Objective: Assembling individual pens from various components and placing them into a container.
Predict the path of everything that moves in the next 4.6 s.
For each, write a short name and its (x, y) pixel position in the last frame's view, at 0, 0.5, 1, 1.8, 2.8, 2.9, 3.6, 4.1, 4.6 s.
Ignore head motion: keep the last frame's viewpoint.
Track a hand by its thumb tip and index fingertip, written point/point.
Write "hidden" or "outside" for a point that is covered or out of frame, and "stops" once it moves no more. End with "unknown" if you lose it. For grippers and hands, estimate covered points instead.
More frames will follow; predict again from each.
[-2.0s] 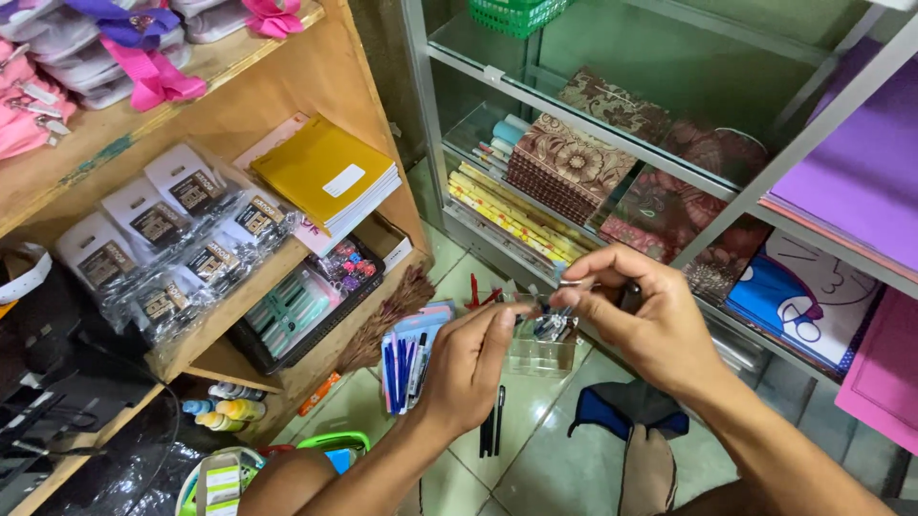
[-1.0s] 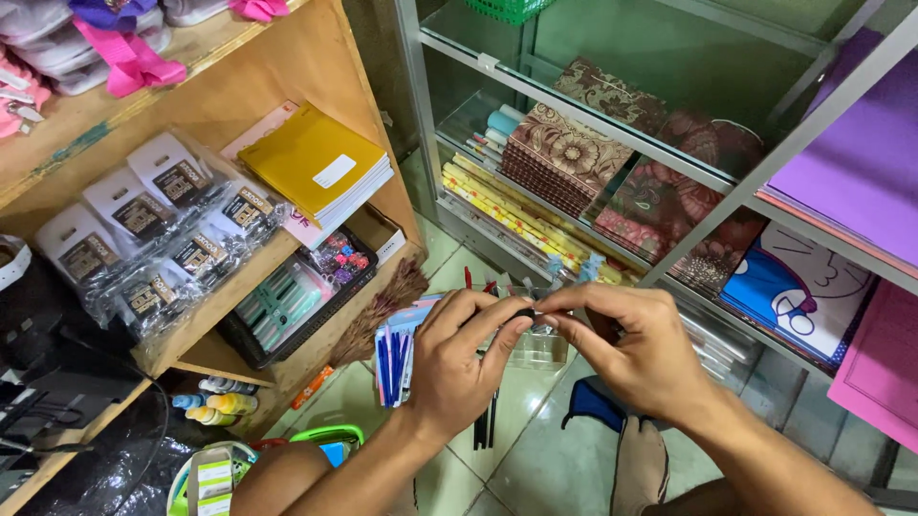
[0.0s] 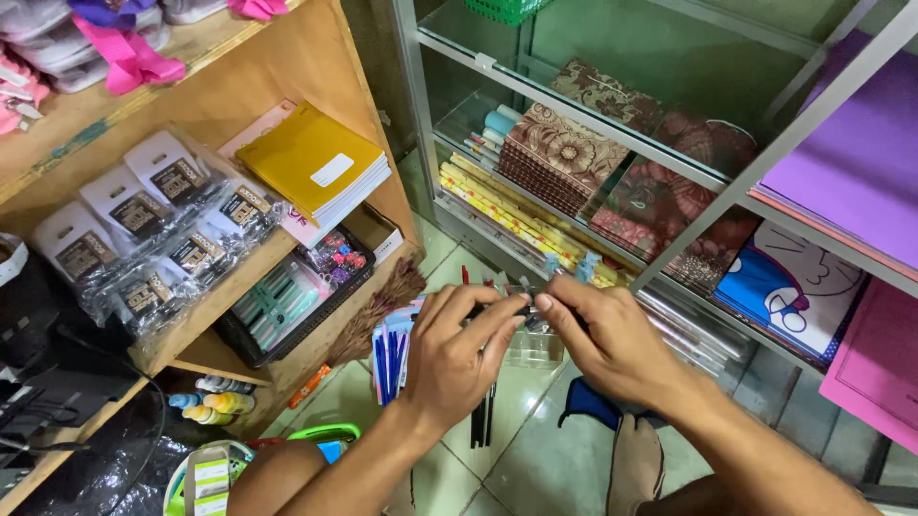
black pen: (519, 308) (519, 309) (489, 308) (499, 321) (529, 284) (516, 310) hidden hidden hidden
black pen: (489, 417) (489, 417) (489, 417) (489, 417) (489, 417) (489, 417) (489, 417) (480, 389) (480, 396)
black pen cap: hidden hidden (589, 273) (527, 310) hidden hidden hidden hidden hidden
left hand: (514, 322)/(518, 295) (516, 322)/(517, 299) (502, 309)/(504, 292) (511, 327)/(505, 293) (457, 308)/(450, 280) (452, 310)/(446, 281) (447, 340)/(434, 324) (440, 412)/(436, 393) (440, 380)/(437, 376)
right hand: (539, 303)/(556, 316) (532, 320)/(546, 316) (598, 253)/(570, 245) (531, 302)/(524, 295) (551, 284)/(553, 271) (534, 306)/(529, 297) (508, 365)/(518, 356) (483, 415)/(495, 418) (480, 405)/(492, 400)

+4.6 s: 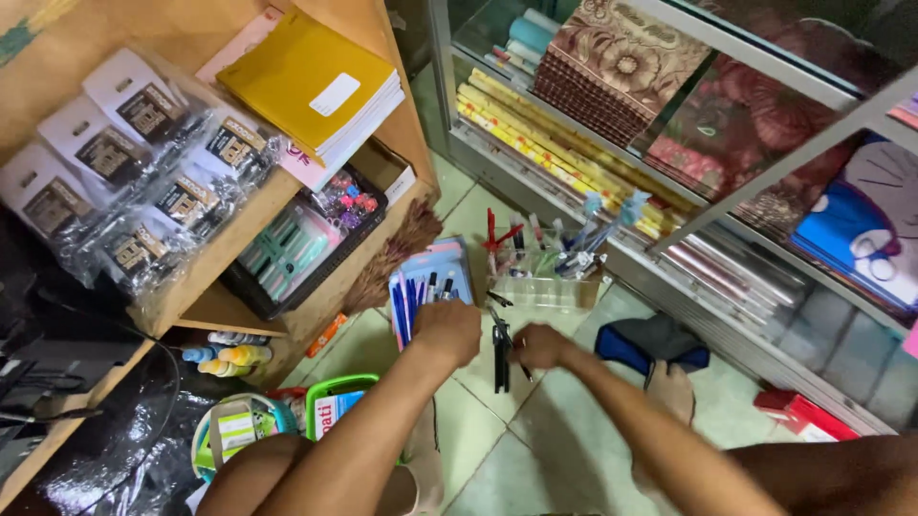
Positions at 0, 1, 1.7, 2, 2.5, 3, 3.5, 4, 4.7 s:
black pen: (521, 361) (820, 274) (824, 294) (799, 311) (763, 301) (807, 320) (815, 323) (861, 341) (846, 324)
black pen cap: hidden hidden hidden (755, 210) (711, 237) (669, 263) (682, 268) (698, 270) (725, 274)
left hand: (470, 340)/(466, 334) (617, 260)/(611, 244) (627, 274)/(612, 251) (598, 262)/(587, 247) (612, 279)/(612, 252) (604, 279)/(607, 250) (612, 287)/(618, 258) (605, 281)/(608, 255) (593, 259)/(580, 239)
right hand: (509, 360)/(521, 355) (649, 248)/(664, 249) (641, 255)/(638, 265) (783, 190)/(786, 207) (637, 237)/(646, 285) (624, 267)/(626, 268) (634, 258)/(639, 291) (671, 223)/(645, 266) (705, 247)/(613, 224)

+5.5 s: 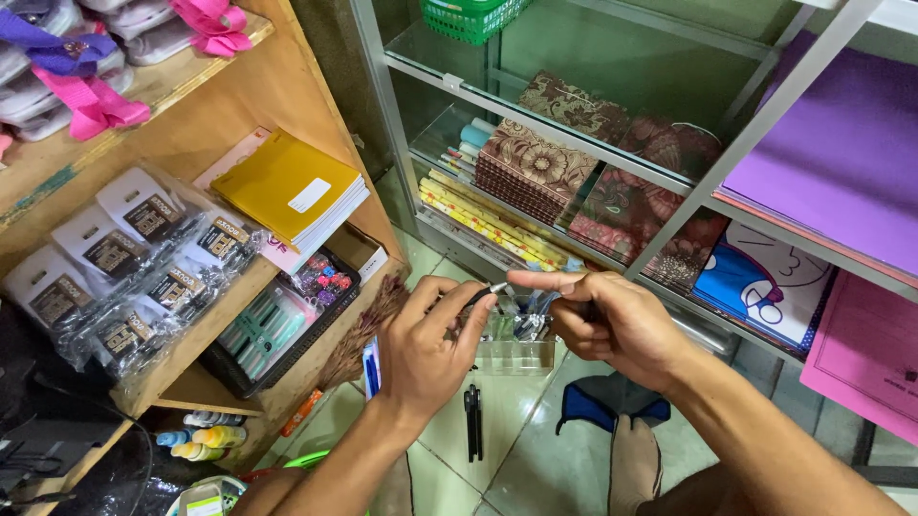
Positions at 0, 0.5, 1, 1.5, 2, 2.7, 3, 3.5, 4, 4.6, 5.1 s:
black pen: (472, 300) (472, 300) (467, 296) (467, 296) (489, 310) (505, 312) (503, 314) (495, 309) (462, 315) stops
black pen cap: (590, 310) (591, 301) (590, 305) (589, 307) (564, 307) (530, 306) (538, 297) (550, 283) (562, 270) (558, 271) (552, 284)
left hand: (491, 302)/(481, 288) (489, 302)/(481, 289) (483, 297)/(473, 282) (485, 297)/(475, 285) (502, 316)/(491, 300) (504, 326)/(506, 308) (506, 329)/(506, 307) (503, 321)/(503, 298) (490, 297)/(490, 283) (499, 301)/(489, 296) (493, 306)/(486, 298)
right hand: (572, 291)/(513, 282) (574, 282)/(514, 275) (573, 285)/(513, 282) (573, 288)/(512, 281) (538, 291)/(528, 307) (522, 319)/(529, 319) (523, 307)/(550, 336) (557, 268)/(547, 278) (567, 260)/(555, 256) (552, 266)/(550, 271) (546, 276)/(548, 285)

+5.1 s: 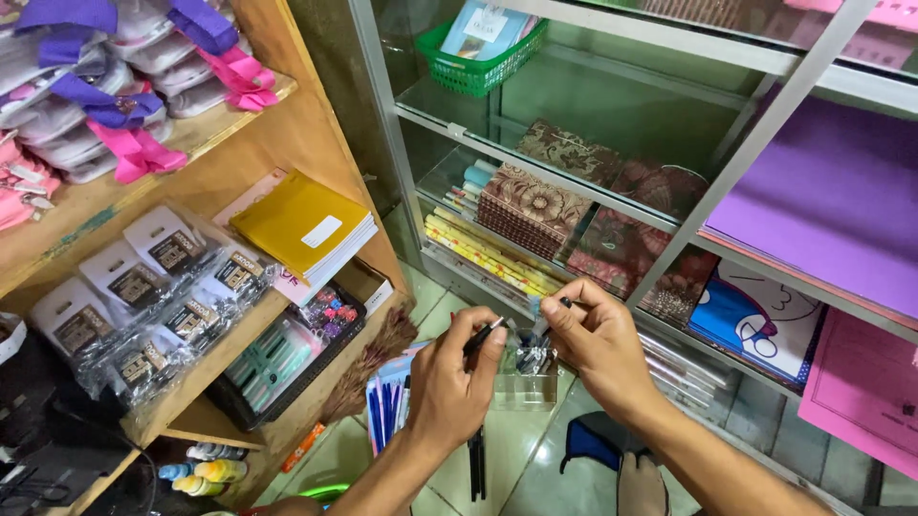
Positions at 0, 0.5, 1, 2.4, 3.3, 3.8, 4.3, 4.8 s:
black pen: (478, 338) (486, 344) (488, 335) (487, 339) (462, 325) (495, 332) (484, 339) (499, 342)
black pen cap: (556, 310) (566, 304) (568, 298) (522, 324) (666, 252) hidden hidden hidden
left hand: (501, 330)/(494, 322) (502, 341)/(503, 336) (495, 345)/(497, 323) (493, 355)/(491, 328) (484, 328)/(472, 329) (496, 340)/(493, 323) (499, 341)/(492, 328) (503, 350)/(499, 347)
right hand: (551, 302)/(553, 311) (565, 297)/(562, 301) (557, 304)/(556, 297) (518, 338)/(513, 319) (673, 239)/(657, 262) (518, 324)/(522, 314) (542, 305)/(545, 330) (514, 340)/(525, 352)

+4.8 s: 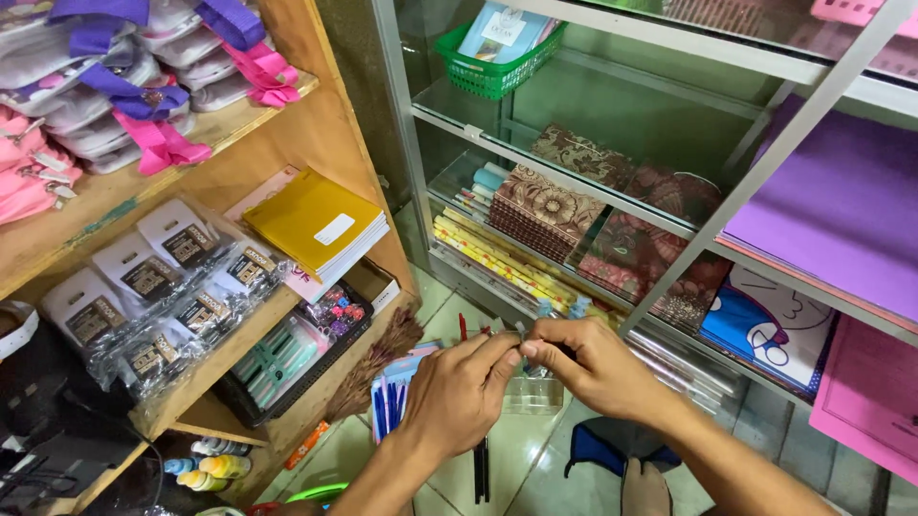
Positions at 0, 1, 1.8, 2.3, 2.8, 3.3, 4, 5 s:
black pen: (511, 345) (462, 312) (473, 319) (486, 320) (493, 309) (493, 300) (521, 327) (506, 334)
black pen cap: hidden hidden (567, 297) (562, 288) (580, 260) (533, 287) hidden (533, 311)
left hand: (515, 354)/(511, 351) (461, 312)/(474, 298) (484, 313)/(490, 303) (505, 313)/(504, 300) (507, 314)/(500, 299) (492, 307)/(490, 286) (506, 344)/(526, 290) (494, 359)/(500, 358)
right hand: (526, 345)/(536, 357) (595, 304)/(565, 292) (569, 302)/(564, 283) (557, 299)/(563, 276) (574, 275)/(574, 252) (532, 299)/(528, 275) (533, 323)/(530, 326) (536, 293)/(534, 298)

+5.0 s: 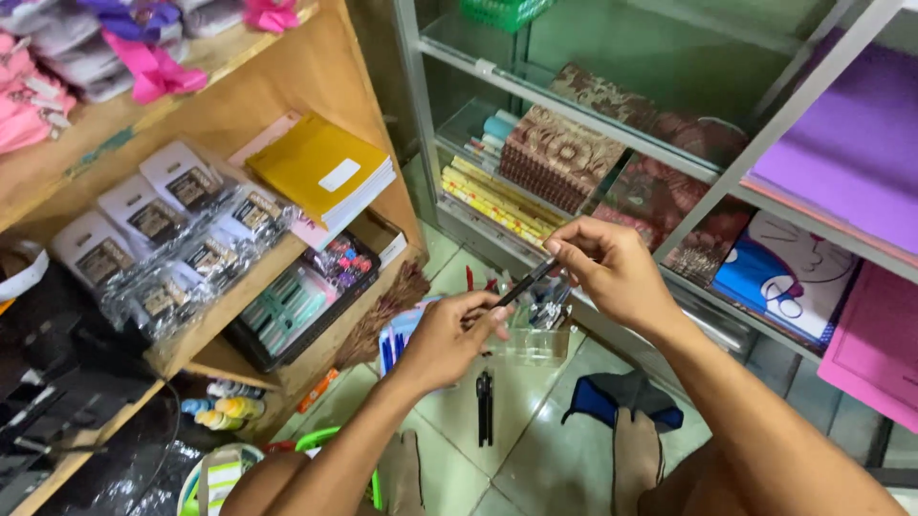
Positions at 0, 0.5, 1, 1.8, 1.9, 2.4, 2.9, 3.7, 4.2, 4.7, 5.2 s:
black pen: (516, 290) (531, 273) (504, 319) hidden hidden hidden hidden hidden hidden hidden hidden
black pen: (489, 410) (489, 410) (489, 410) (489, 410) (489, 410) (489, 410) (487, 387) (533, 302) (503, 286) (487, 242) (502, 250)
black pen cap: (545, 267) (552, 248) hidden hidden hidden hidden hidden hidden hidden hidden hidden
black pen cap: hidden hidden hidden hidden hidden hidden hidden (538, 292) (545, 278) (565, 252) hidden
left hand: (505, 314)/(510, 314) (508, 310)/(513, 317) (471, 320)/(461, 307) (445, 378)/(438, 373) (447, 381)/(442, 379) (478, 409)/(476, 404) (483, 412)/(479, 404) (518, 309)/(509, 318) (503, 292)/(505, 280) (486, 256)/(488, 241) (491, 265)/(504, 245)
right hand: (548, 248)/(546, 253) (562, 256)/(560, 235) (521, 302)/(519, 293) (503, 362)/(508, 345) (516, 406)/(521, 394) (494, 404)/(501, 398) (483, 406)/(498, 406) (526, 323)/(525, 294) (535, 279)/(537, 285) (562, 251)/(559, 259) (523, 247)/(531, 278)

